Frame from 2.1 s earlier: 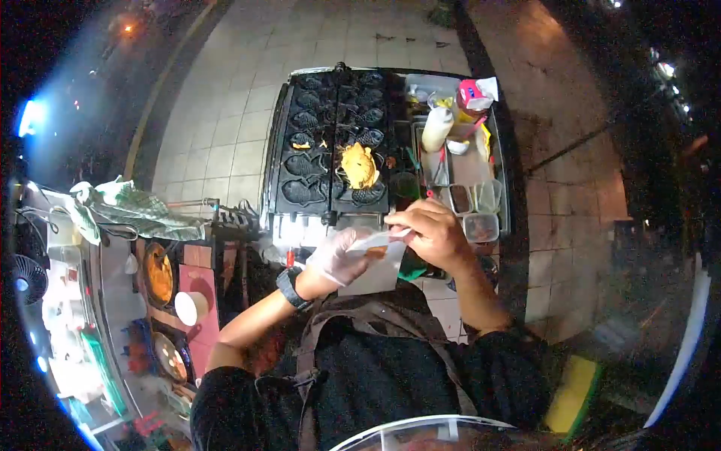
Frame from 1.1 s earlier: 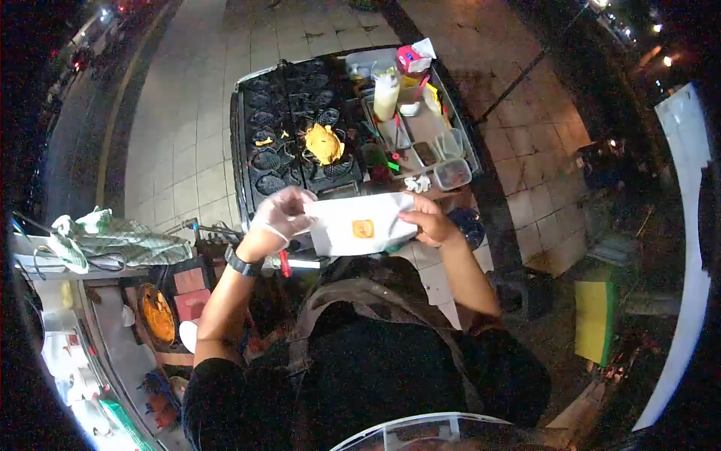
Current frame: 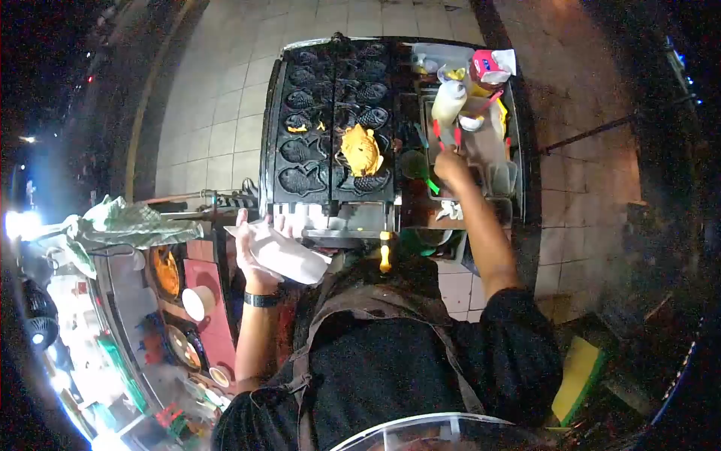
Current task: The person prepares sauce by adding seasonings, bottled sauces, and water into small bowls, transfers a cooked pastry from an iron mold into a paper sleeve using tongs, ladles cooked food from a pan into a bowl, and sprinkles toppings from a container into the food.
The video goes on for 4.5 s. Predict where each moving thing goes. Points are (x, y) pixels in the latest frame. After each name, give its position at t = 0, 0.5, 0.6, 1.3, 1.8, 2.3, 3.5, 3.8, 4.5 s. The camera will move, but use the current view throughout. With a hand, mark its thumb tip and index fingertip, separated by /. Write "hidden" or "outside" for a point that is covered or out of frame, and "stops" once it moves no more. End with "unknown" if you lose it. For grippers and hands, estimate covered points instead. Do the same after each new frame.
white paper sleeve: (286, 255) (268, 231) (265, 232) (262, 223) (273, 204) (274, 143) (272, 136) (282, 150) (253, 178)
golden fish-shaped pastry: (362, 150) (362, 150) (361, 151) (358, 141) (364, 145) (354, 148) (334, 161) (326, 162) (268, 180)
red-tipped metal tongs: (447, 140) (406, 177) (398, 173) (390, 144) (393, 145) (385, 147) (359, 150) (344, 147) (193, 117)
left hand: (239, 230)/(244, 211) (228, 197)/(241, 177) (227, 195)/(240, 176) (226, 189)/(237, 173) (248, 168)/(242, 153) (234, 131)/(227, 119) (226, 133)/(236, 106) (237, 153)/(254, 122) (224, 181)/(238, 162)
right hand: (438, 161)/(445, 161) (421, 177)/(428, 200) (409, 176)/(418, 198) (402, 147)/(400, 150) (398, 142)/(400, 150) (398, 144)/(393, 154) (375, 141)/(374, 159) (348, 133)/(356, 153) (187, 91)/(226, 107)

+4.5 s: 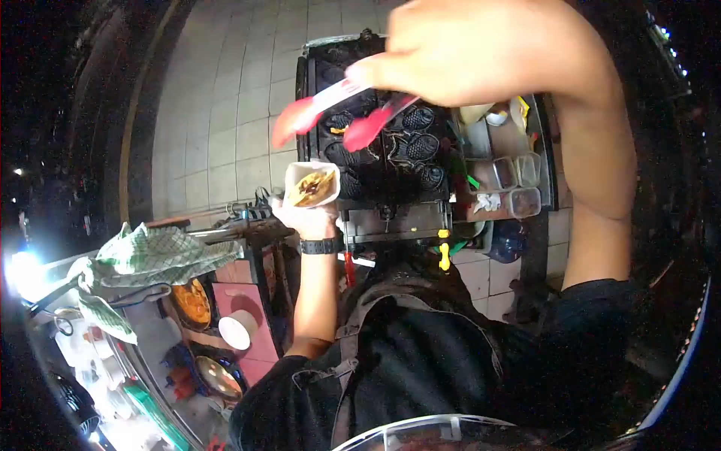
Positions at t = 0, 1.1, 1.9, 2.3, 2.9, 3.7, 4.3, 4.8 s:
white paper sleeve: (311, 186) (315, 203) (412, 207) (423, 215) (433, 248) (429, 255) (448, 238) (428, 284)
golden fish-shaped pastry: (312, 187) (323, 201) (412, 203) (415, 207) (417, 249) (422, 249) (440, 232) (430, 272)
red-tipped metal tongs: (355, 104) (350, 159) (484, 234) (556, 181) (484, 138) stops
small pastry scrap: (338, 130) (297, 172) hidden hidden hidden hidden hidden hidden
small thin utensil: hidden hidden hidden hidden hidden (483, 42) (486, 256) hidden
left hand: (274, 192)/(291, 169) (271, 205)/(296, 183) (378, 181)/(410, 176) (396, 184)/(435, 181) (398, 219)/(445, 205) (383, 234)/(426, 217) (412, 209)/(462, 207) (403, 250)/(455, 245)
right hand: (391, 64)/(481, 110) (395, 163)/(390, 138) (524, 245)/(519, 227) (583, 208)/(590, 190) (500, 106)/(500, 109) (484, 53)/(483, 41) (505, 256)/(509, 236) (455, 302)/(460, 300)

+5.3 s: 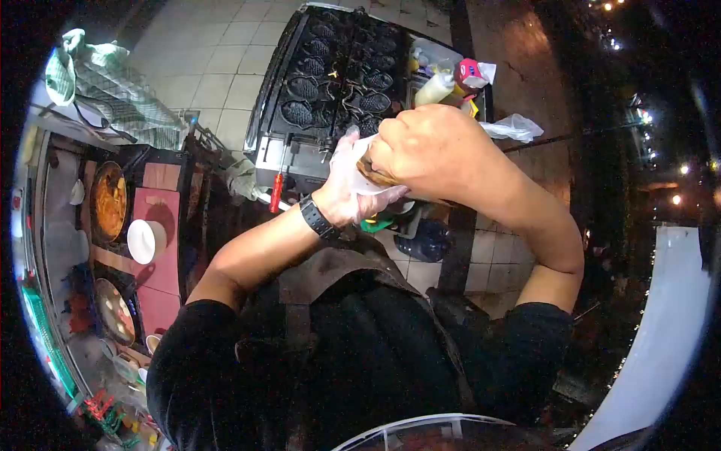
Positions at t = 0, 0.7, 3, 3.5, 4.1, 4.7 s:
white paper sleeve: (366, 169) (400, 160) (440, 152) (425, 158) (446, 148) (441, 150)
golden fish-shaped pastry: (373, 173) (400, 161) (441, 151) (426, 157) (451, 150) hidden
left hand: (353, 130)/(399, 135) (385, 121)/(424, 133) (451, 140)/(448, 148) (435, 154)/(431, 157) (466, 127)/(448, 133) (459, 119)/(455, 148)
right hand: (393, 160)/(399, 154) (439, 159)/(443, 154) (472, 200)/(463, 200) (470, 195)/(465, 195) (467, 194)/(467, 191) (439, 159)/(445, 153)

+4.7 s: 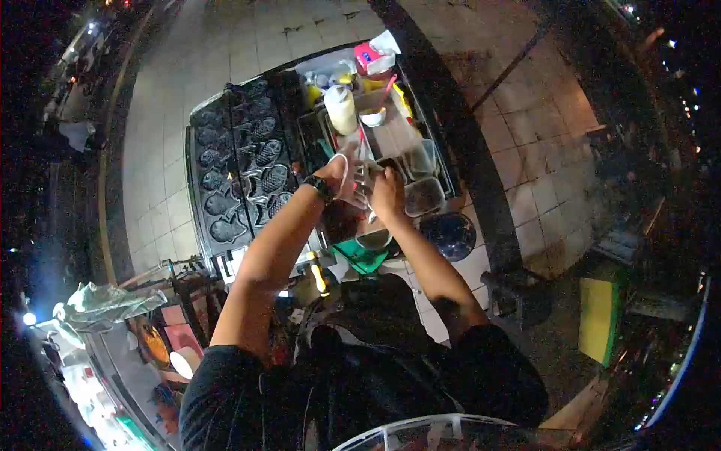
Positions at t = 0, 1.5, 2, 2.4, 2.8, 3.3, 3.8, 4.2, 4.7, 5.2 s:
frying pan of orange stew: (155, 343) (155, 343) (155, 343) (155, 343) (154, 348) (149, 380) (161, 385) (160, 380) (155, 370) (150, 362)
red ladle with dark handle: hidden hidden hidden (162, 418) (165, 409) (159, 414) (167, 423) (160, 401) (170, 395) (172, 396)
left hand: (357, 139)/(378, 168) (203, 407)/(205, 400) (187, 414)/(187, 407) (170, 407)/(173, 407) (183, 410)/(186, 407) (183, 433)/(182, 424) (188, 440)/(188, 434) (182, 417)/(178, 409) (191, 413)/(185, 404) (195, 415)/(190, 408)
right hand: (374, 186)/(377, 175) (160, 352)/(149, 351) (148, 363)/(142, 360) (155, 350)/(144, 341) (152, 320)/(146, 314) (151, 358)/(147, 352) (171, 368)/(163, 360) (175, 366)/(168, 356) (172, 354)/(165, 344) (166, 343)/(160, 334)

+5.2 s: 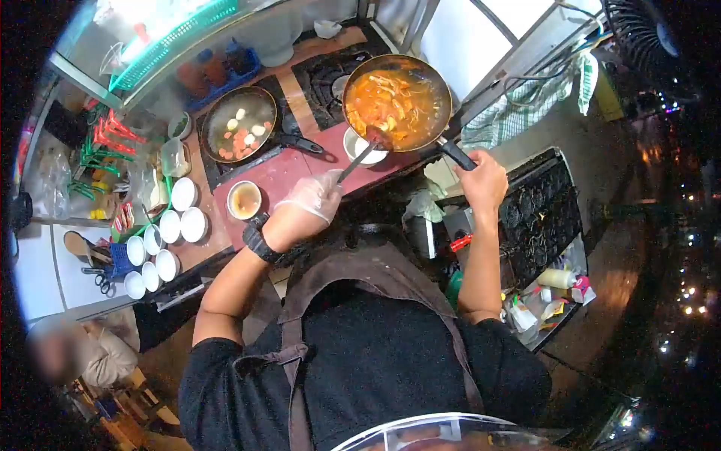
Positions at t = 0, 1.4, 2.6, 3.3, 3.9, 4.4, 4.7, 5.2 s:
red ladle with dark handle: (370, 149) (350, 137) (367, 141) (370, 141) (362, 150) (368, 145) (353, 134) (370, 147)
left hand: (336, 189)/(341, 176) (318, 178)/(320, 167) (335, 188)/(333, 183) (340, 186)/(337, 182) (335, 193)/(335, 182) (339, 189)/(339, 179) (326, 178)/(325, 173) (342, 189)/(340, 183)
right hand: (458, 166)/(470, 159) (461, 157)/(471, 148) (462, 153)/(474, 144) (464, 153)/(474, 144) (467, 150)/(476, 143) (465, 150)/(474, 142) (468, 149)/(477, 140) (469, 145)/(477, 138)

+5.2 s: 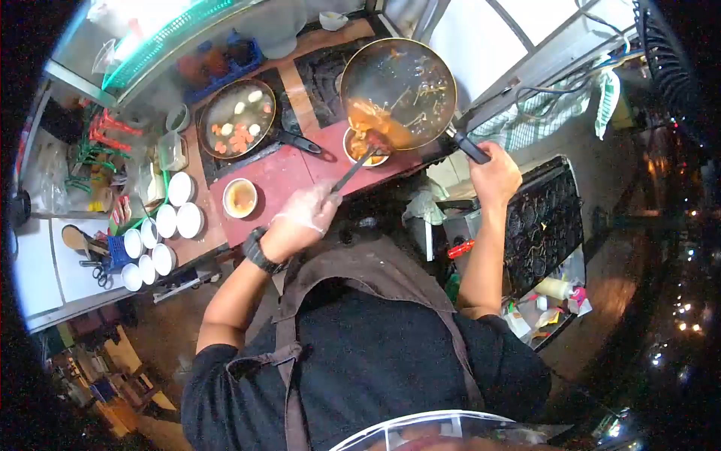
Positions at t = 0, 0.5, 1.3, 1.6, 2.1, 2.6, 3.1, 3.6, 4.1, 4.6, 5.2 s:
frying pan of orange stew: (398, 94) (396, 94) (387, 99) (386, 99) (379, 102) (375, 101) (383, 93) (373, 90) (381, 88) (400, 89) (396, 87)
red ladle with dark handle: (368, 153) (362, 152) (330, 130) (331, 131) (325, 131) (332, 120) (370, 136) (368, 114) (347, 67) (355, 75) (363, 140)
left hand: (337, 197)/(335, 190) (327, 199)/(328, 191) (301, 178)/(304, 163) (301, 180)/(302, 169) (292, 186)/(294, 174) (302, 193)/(305, 175) (343, 183)/(345, 168) (339, 170)/(342, 150) (330, 144)/(338, 135) (336, 150)/(341, 139) (342, 187)/(344, 174)
right hand: (474, 154)/(483, 147) (479, 153)/(483, 148) (484, 155)/(483, 151) (486, 157)/(486, 154) (491, 161)/(487, 159) (497, 163)/(495, 159) (502, 164)/(499, 158) (498, 161)/(493, 152) (502, 164)/(504, 157) (519, 174)/(519, 167) (519, 169)/(518, 161)

